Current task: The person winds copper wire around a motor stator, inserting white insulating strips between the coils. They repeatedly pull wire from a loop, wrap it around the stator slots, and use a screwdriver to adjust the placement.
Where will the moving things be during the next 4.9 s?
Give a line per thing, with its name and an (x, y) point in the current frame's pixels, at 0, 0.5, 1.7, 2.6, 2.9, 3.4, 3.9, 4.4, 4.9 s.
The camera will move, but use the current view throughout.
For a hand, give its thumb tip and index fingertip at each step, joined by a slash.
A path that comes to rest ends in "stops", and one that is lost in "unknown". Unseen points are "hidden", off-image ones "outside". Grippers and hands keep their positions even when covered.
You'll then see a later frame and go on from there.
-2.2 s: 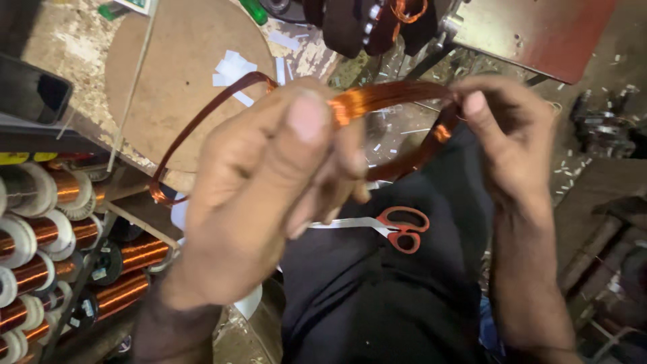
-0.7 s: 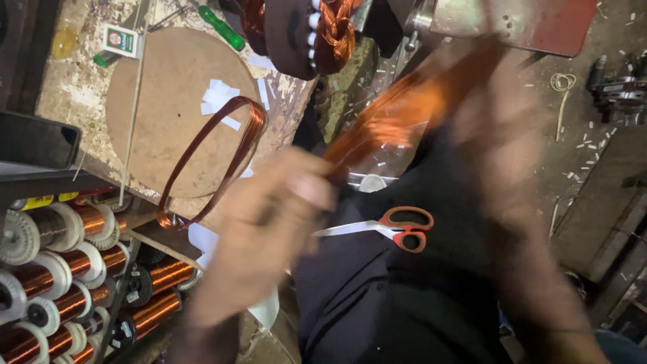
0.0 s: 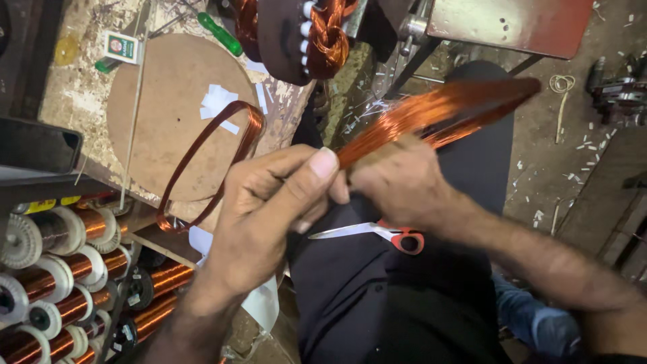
large copper wire coil: (435, 116) (392, 136) (423, 84) (480, 43) (477, 41) (486, 44) (458, 42) (488, 48) (483, 53)
left hand: (320, 161)/(338, 200) (304, 160)/(321, 185) (317, 115)/(343, 138) (259, 55)/(268, 20) (275, 41)/(258, 28) (297, 44)/(294, 49) (240, 39)/(263, 8) (285, 47)/(281, 38) (272, 39)/(271, 3)
right hand: (360, 189)/(360, 181) (396, 194)/(398, 167) (345, 165)/(374, 128) (372, 74)/outside (379, 74)/(389, 38) (374, 81)/(379, 32) (378, 71)/(367, 55) (379, 74)/(377, 68) (373, 76)/(356, 60)

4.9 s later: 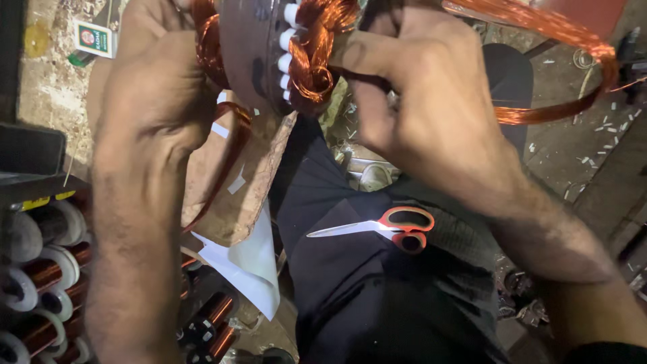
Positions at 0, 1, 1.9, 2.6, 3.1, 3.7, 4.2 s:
large copper wire coil: (500, 56) (394, 49) stops
thin oval copper wire coil: (217, 162) (217, 162) (172, 172) (173, 181) stops
white insulating strip: hidden hidden (187, 102) (237, 189) (273, 186) (361, 62) (374, 41)
left hand: (244, 33)/outside (136, 82)/(126, 67) (118, 166)/(106, 163) (216, 200)/(203, 185) (258, 188)/(249, 181) (195, 58)/(175, 51) (281, 8)/outside
right hand: (366, 79)/(345, 61) (375, 137)/(359, 113) (207, 104)/(188, 101) (261, 187)/(254, 170) (298, 179)/(278, 166) (398, 87)/(394, 74) (379, 57)/(385, 20)

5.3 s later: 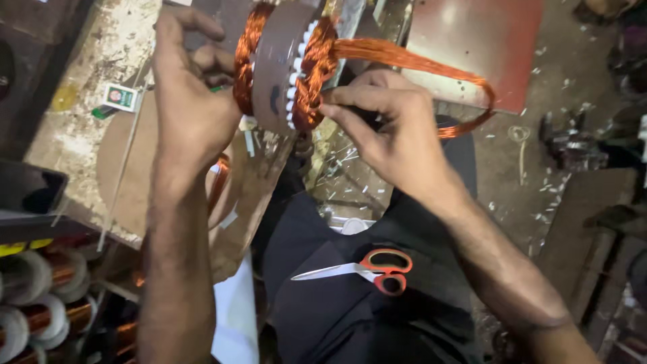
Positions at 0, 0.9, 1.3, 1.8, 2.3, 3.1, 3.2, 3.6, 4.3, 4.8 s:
large copper wire coil: (420, 81) (402, 89) (397, 94) (393, 110) (396, 112) (328, 78) (338, 97) (345, 107) (351, 111) (351, 111)
left hand: (260, 84)/(217, 31) (272, 74)/(266, 42) (275, 78)/(275, 61) (262, 72)/(258, 63) (249, 95)/(236, 73) (285, 94)/(279, 81) (277, 74)/(270, 64) (273, 62)/(258, 40) (218, 56)/(204, 23) (259, 249)/(252, 254)
right hand: (337, 117)/(332, 103) (403, 98)/(422, 75) (400, 115)/(406, 84) (344, 97)/(336, 75) (348, 115)/(329, 84) unknown

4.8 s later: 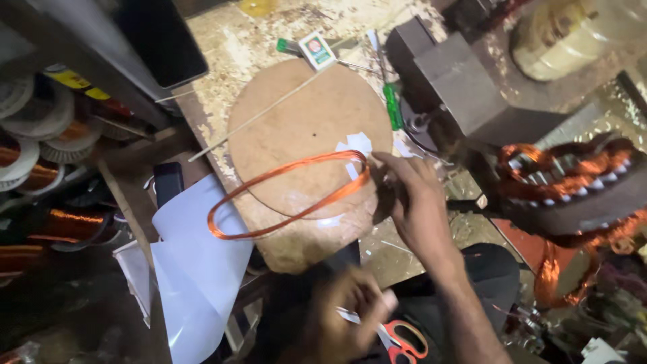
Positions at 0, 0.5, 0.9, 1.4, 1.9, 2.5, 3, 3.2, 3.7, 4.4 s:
white insulating strip: hidden hidden hidden (383, 130) (397, 183) (444, 268) (487, 299) (548, 305) hidden hidden
left hand: (391, 302)/(377, 298) (414, 294)/(411, 285) (403, 258)/(396, 245) (403, 283)/(399, 271) (391, 247)/(385, 224) (424, 259)/(436, 260) (467, 283)/(486, 285) (485, 257)/(501, 261) (561, 173)/(586, 132) (546, 179)/(555, 161)
right hand: (394, 183)/(380, 155) (394, 137)/(403, 130) (388, 134)/(388, 110) (384, 133)/(387, 118) (406, 189)/(411, 175) (449, 284)/(455, 271) (489, 312)/(502, 301) (563, 318)/(583, 314) (592, 255)/(620, 246) (583, 228)/(592, 232)

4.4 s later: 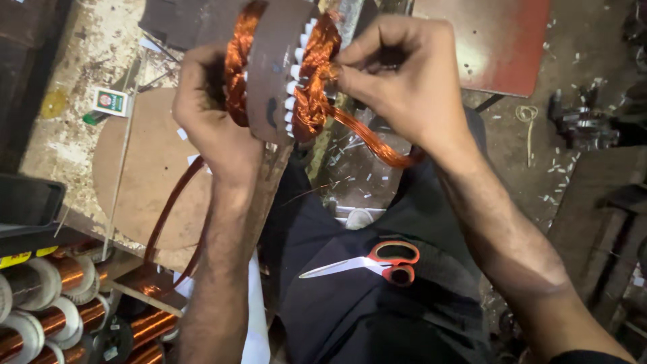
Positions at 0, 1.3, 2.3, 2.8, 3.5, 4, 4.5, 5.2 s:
large copper wire coil: (379, 131) (392, 137) (384, 139) (368, 143) (391, 128) (395, 149) (351, 89) (337, 83)
left hand: (263, 67)/(242, 52) (423, 199)/(417, 170) (411, 224)/(397, 204) (390, 230)/(385, 208) (327, 206)/(334, 184) (276, 181)/(281, 164) (216, 87)/(218, 61) (230, 67)/(234, 71)
right hand: (334, 69)/(346, 63) (451, 182)/(450, 175) (435, 181)/(440, 175) (429, 180)/(432, 138) (346, 162)/(357, 139) (499, 181)/(487, 170) (335, 130)/(323, 90) (353, 123)/(350, 106)

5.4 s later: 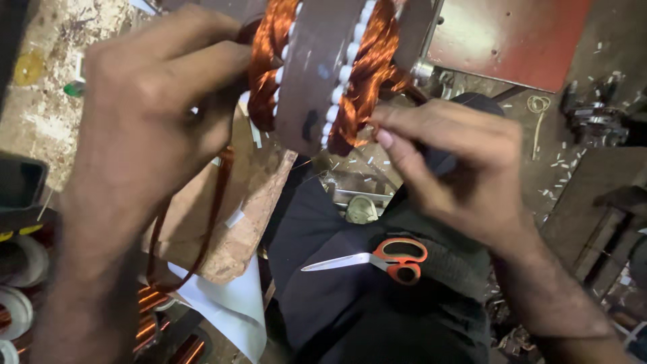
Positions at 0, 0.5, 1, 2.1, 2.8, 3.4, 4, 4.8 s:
large copper wire coil: (394, 86) (319, 80) (319, 77) hidden (374, 107) (372, 116) (392, 137) (399, 121)
left hand: (225, 72)/(245, 62) (211, 58)/(242, 46) (247, 79)/(256, 60) (293, 60)/(283, 23) (330, 66)/(320, 47) (302, 54)/(293, 23) (327, 91)/(325, 62) (306, 94)/(303, 36)
right hand: (384, 139)/(376, 120) (384, 145)/(384, 125) (384, 138)/(386, 122) (372, 104)/(379, 74) (401, 84)/(406, 63) (405, 86)/(406, 66) (374, 90)/(424, 28) (427, 180)/(425, 162)

